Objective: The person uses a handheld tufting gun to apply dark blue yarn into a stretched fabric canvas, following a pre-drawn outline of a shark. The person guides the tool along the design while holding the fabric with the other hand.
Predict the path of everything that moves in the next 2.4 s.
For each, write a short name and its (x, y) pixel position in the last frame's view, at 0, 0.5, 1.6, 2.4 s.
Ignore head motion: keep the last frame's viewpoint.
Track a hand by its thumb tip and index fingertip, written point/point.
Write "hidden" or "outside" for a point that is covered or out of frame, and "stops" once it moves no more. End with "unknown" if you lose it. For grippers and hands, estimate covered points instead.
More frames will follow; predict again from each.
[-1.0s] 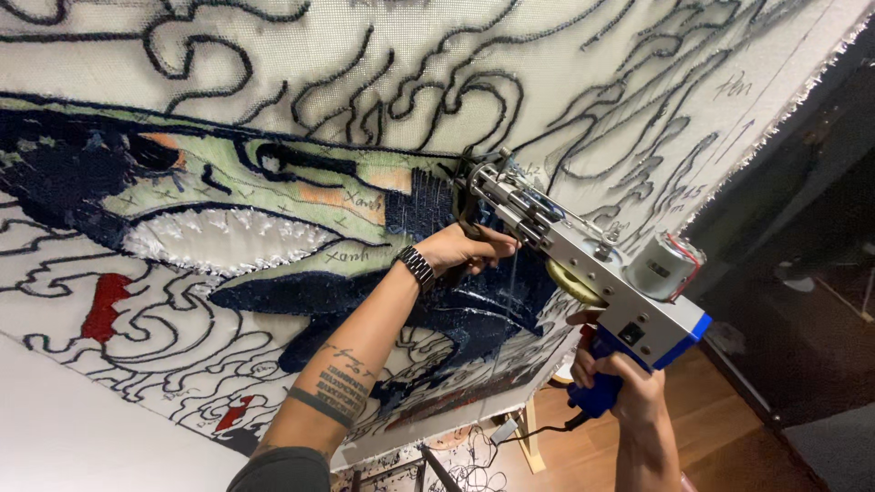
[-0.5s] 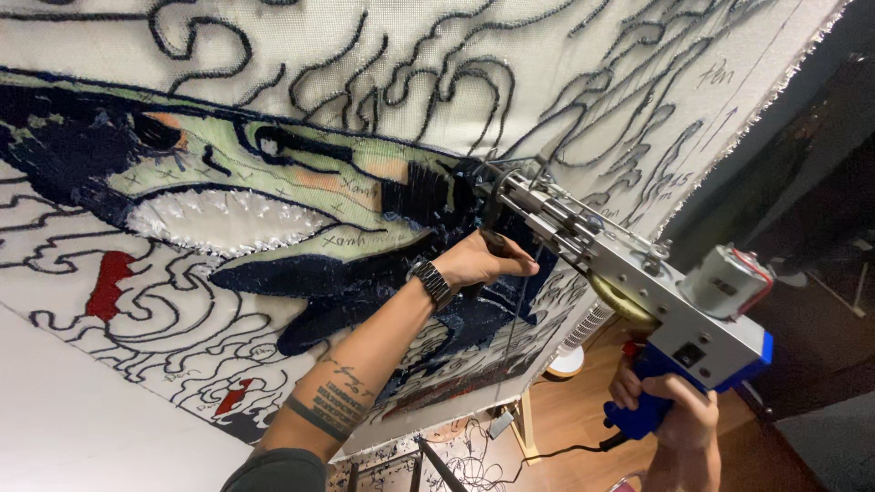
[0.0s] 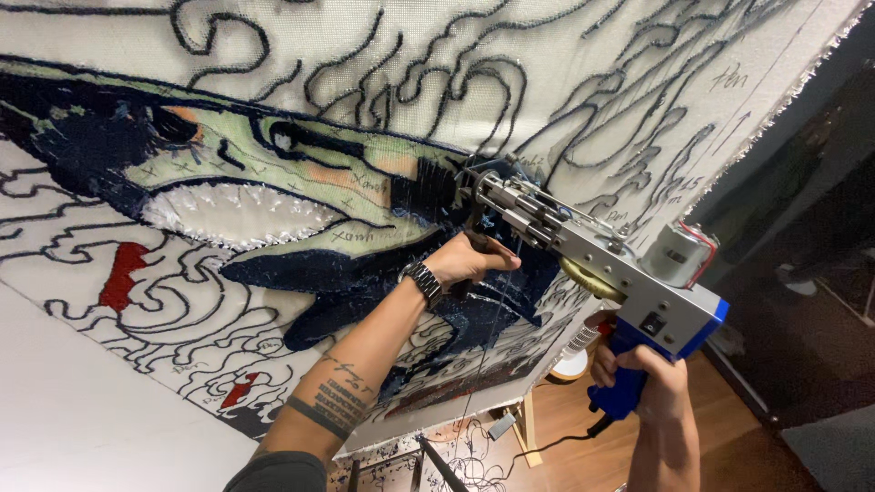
silver and blue tufting gun: (618, 276) (575, 250) (563, 247) (634, 303)
left hand: (516, 264)/(513, 263) (500, 233)/(498, 228) (497, 213)/(489, 210) (536, 256)/(535, 254)
right hand: (620, 356)/(598, 324) (571, 327)/(550, 298) (551, 321)/(539, 300) (634, 377)/(606, 347)

